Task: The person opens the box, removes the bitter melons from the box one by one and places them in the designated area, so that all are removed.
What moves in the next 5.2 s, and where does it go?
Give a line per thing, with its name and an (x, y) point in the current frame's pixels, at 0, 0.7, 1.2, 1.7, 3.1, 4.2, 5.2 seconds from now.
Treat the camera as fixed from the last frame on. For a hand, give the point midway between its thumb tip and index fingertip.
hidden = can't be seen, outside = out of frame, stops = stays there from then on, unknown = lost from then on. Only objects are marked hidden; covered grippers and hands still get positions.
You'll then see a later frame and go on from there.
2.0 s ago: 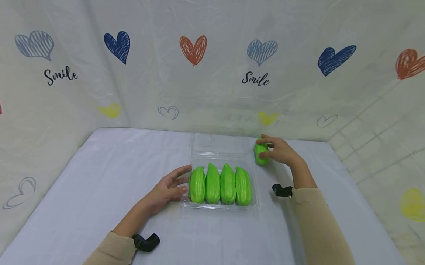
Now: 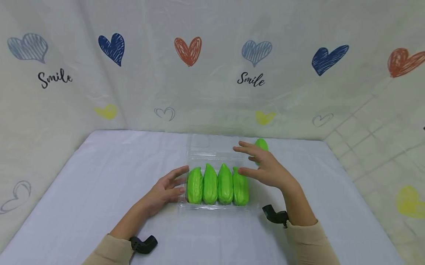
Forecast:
right hand: (243, 160) (234, 168) (225, 175) (227, 175) (226, 179) (226, 177) (222, 185)

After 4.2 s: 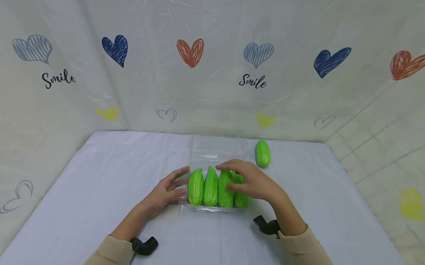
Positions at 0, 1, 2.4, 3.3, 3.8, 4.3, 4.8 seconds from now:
green bitter melon: (226, 188) (224, 188) (228, 182) (235, 174) (243, 167) (252, 161) (255, 159)
right hand: (227, 178) (223, 186) (227, 178) (236, 170) (245, 163) (254, 158) (259, 156)

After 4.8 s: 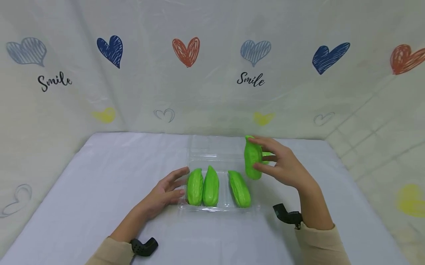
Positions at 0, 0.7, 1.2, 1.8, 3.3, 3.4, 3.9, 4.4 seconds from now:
green bitter melon: (253, 158) (257, 154) (261, 151) (265, 149) (276, 147) (277, 148) stops
right hand: (257, 155) (262, 148) (265, 146) (271, 143) (280, 140) stops

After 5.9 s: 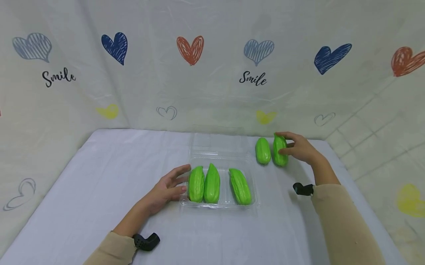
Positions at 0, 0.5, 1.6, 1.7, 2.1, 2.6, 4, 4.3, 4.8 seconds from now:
right hand: (283, 142) (284, 141) (282, 142) (282, 142) (284, 140) (274, 139) (250, 153) (244, 159) (237, 166)

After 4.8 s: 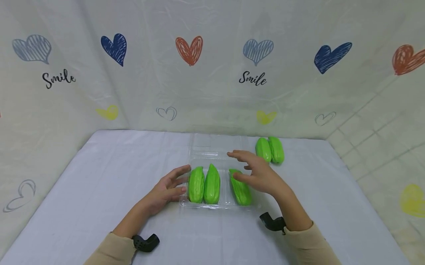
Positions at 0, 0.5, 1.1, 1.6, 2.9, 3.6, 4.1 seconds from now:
right hand: (236, 166) (232, 173) (235, 176) (232, 179) (231, 184) (234, 181) (236, 178)

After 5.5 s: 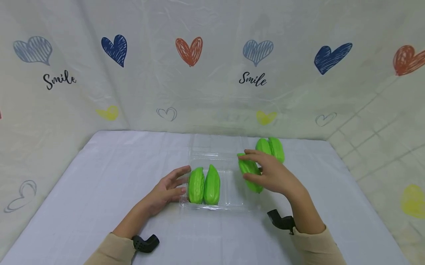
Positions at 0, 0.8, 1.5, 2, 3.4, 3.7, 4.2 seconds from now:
green bitter melon: (250, 173) (263, 166) (271, 162) (278, 158) (292, 148) (294, 147) (296, 146)
right hand: (247, 168) (260, 160) (269, 154) (277, 149) (294, 140) (296, 137) (298, 136)

